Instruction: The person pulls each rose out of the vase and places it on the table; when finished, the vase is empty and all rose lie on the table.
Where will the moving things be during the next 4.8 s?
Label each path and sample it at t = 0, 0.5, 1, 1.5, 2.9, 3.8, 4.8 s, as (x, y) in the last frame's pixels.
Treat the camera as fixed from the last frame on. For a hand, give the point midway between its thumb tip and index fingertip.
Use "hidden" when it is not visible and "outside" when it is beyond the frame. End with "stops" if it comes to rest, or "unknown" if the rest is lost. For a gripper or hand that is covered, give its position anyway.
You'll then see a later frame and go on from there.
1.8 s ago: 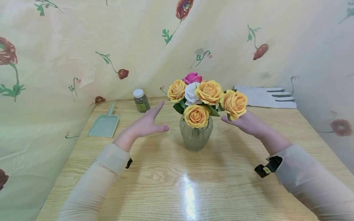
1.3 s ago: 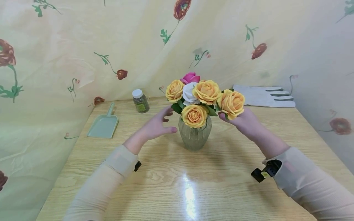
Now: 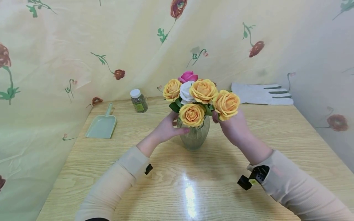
yellow rose: (226, 104) (233, 100) (240, 98) (246, 97) (306, 82) (345, 76) (288, 80)
right hand: (219, 110) (224, 103) (229, 102) (232, 102) (266, 89) (300, 87) (287, 102)

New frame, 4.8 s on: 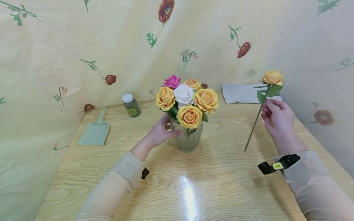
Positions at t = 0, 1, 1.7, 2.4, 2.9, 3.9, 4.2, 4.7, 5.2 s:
yellow rose: (273, 79) (257, 99) (253, 106) stops
right hand: (274, 100) (269, 113) (266, 118) (266, 119) (268, 114) (236, 99) (226, 102) (217, 111) (208, 111)

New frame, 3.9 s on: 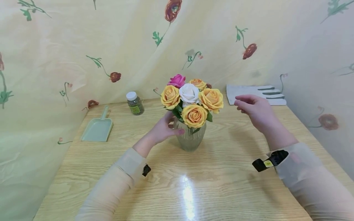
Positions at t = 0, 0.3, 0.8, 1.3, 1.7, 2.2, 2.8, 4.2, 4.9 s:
yellow rose: (212, 100) (212, 100) (212, 100) (212, 100) (212, 100) (211, 102) (214, 100) (248, 87) (266, 83)
right hand: (241, 100) (231, 103) (221, 111) (212, 111) (213, 108) (212, 110) (214, 107) (235, 96) (244, 93)

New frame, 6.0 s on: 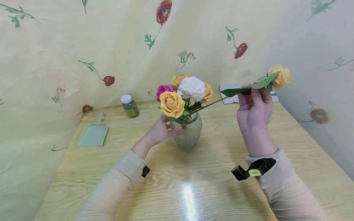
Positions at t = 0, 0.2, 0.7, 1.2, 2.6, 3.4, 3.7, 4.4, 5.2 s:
yellow rose: (279, 77) (284, 77) (297, 81) (280, 88) (239, 104) (239, 107) stops
right hand: (261, 84) (267, 85) (278, 87) (271, 94) (248, 112) (251, 116) (251, 117) (254, 112) (235, 102)

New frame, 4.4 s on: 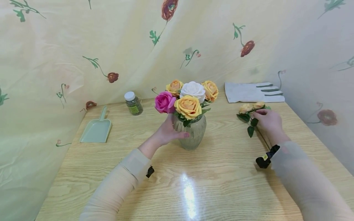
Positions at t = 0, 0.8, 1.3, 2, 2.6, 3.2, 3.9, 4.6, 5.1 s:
yellow rose: (210, 91) (210, 91) (210, 91) (210, 91) (210, 92) (212, 94) (211, 93) (219, 87) (227, 82)
right hand: (260, 112) (241, 102) (223, 102) (210, 106) (209, 103) (209, 100) (210, 99) (217, 94) (225, 86)

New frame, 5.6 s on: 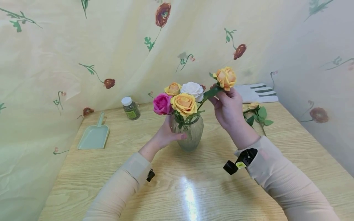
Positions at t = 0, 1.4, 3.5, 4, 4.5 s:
yellow rose: (226, 79) (252, 73) hidden hidden (262, 94)
right hand: (222, 84) (243, 82) unknown

